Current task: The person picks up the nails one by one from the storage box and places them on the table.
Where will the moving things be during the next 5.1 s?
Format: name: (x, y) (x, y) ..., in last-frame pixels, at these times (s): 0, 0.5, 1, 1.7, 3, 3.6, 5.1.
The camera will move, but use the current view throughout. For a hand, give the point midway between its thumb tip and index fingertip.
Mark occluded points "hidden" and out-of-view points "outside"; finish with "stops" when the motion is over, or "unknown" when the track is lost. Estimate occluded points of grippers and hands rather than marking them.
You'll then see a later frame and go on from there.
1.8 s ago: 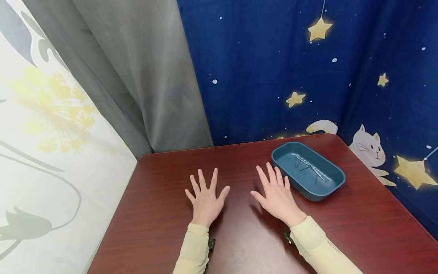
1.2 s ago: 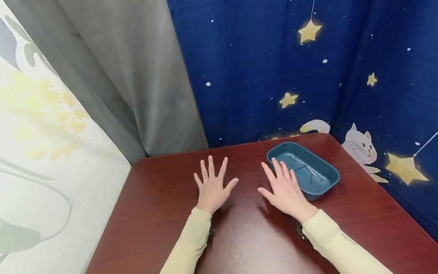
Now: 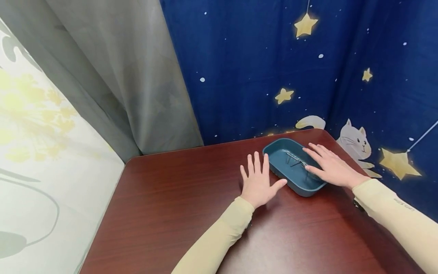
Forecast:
teal plastic storage box: (296, 167) (296, 167) (294, 167) (284, 170) (266, 172) (254, 175) (233, 186)

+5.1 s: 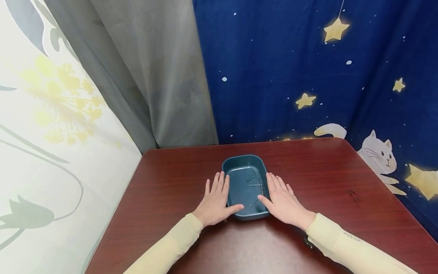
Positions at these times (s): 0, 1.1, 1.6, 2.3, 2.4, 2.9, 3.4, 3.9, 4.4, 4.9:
thin metal nail: hidden hidden hidden hidden hidden hidden hidden hidden (249, 192) (252, 183)
right hand: (259, 186) (254, 186) (251, 187) (250, 187) (250, 188) (247, 188) (242, 190) (247, 194) (247, 188) (255, 185)

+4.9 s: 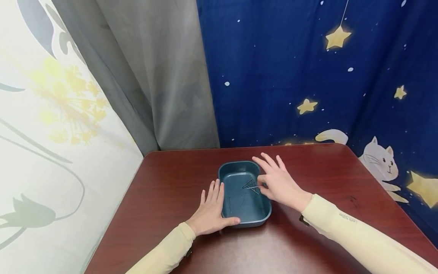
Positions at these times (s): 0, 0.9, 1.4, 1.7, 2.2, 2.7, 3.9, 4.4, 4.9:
thin metal nail: (253, 187) (278, 180) (284, 189) (282, 193) (283, 194) stops
right hand: (256, 189) (282, 186) (285, 193) (285, 196) (284, 199) (284, 201) (283, 189) (270, 178) (251, 182)

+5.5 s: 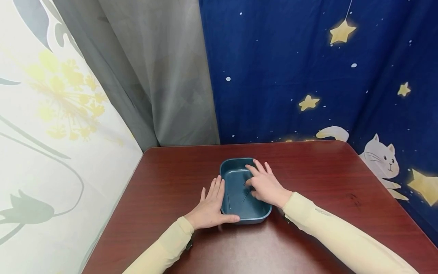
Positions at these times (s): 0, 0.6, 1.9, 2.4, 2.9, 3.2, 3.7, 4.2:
thin metal nail: (245, 197) (242, 195) (247, 184) (251, 182) (260, 177) (268, 175) (279, 176) (287, 178)
right hand: (245, 191) (243, 193) (252, 189) (256, 187) (266, 183) (274, 181) (285, 184) (294, 186)

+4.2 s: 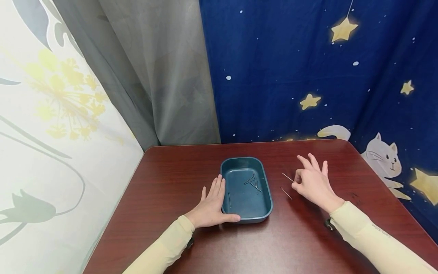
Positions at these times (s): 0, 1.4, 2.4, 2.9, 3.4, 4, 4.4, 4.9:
thin metal nail: (288, 177) (290, 189) stops
right hand: (294, 186) (293, 196) (288, 188) (266, 179) (242, 187) (234, 193) (231, 197) (233, 197)

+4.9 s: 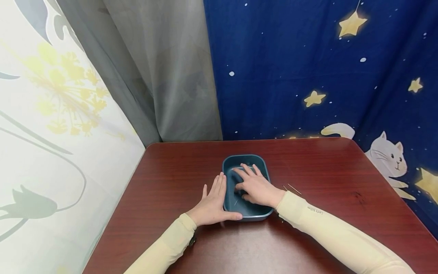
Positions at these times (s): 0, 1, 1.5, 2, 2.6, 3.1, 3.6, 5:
thin metal nail: (237, 200) (239, 198) (244, 194) (247, 189) (258, 183) (269, 178) (283, 176) (296, 185)
right hand: (234, 194) (242, 198) (246, 195) (250, 192) (262, 186) (274, 182) (290, 182) (301, 191)

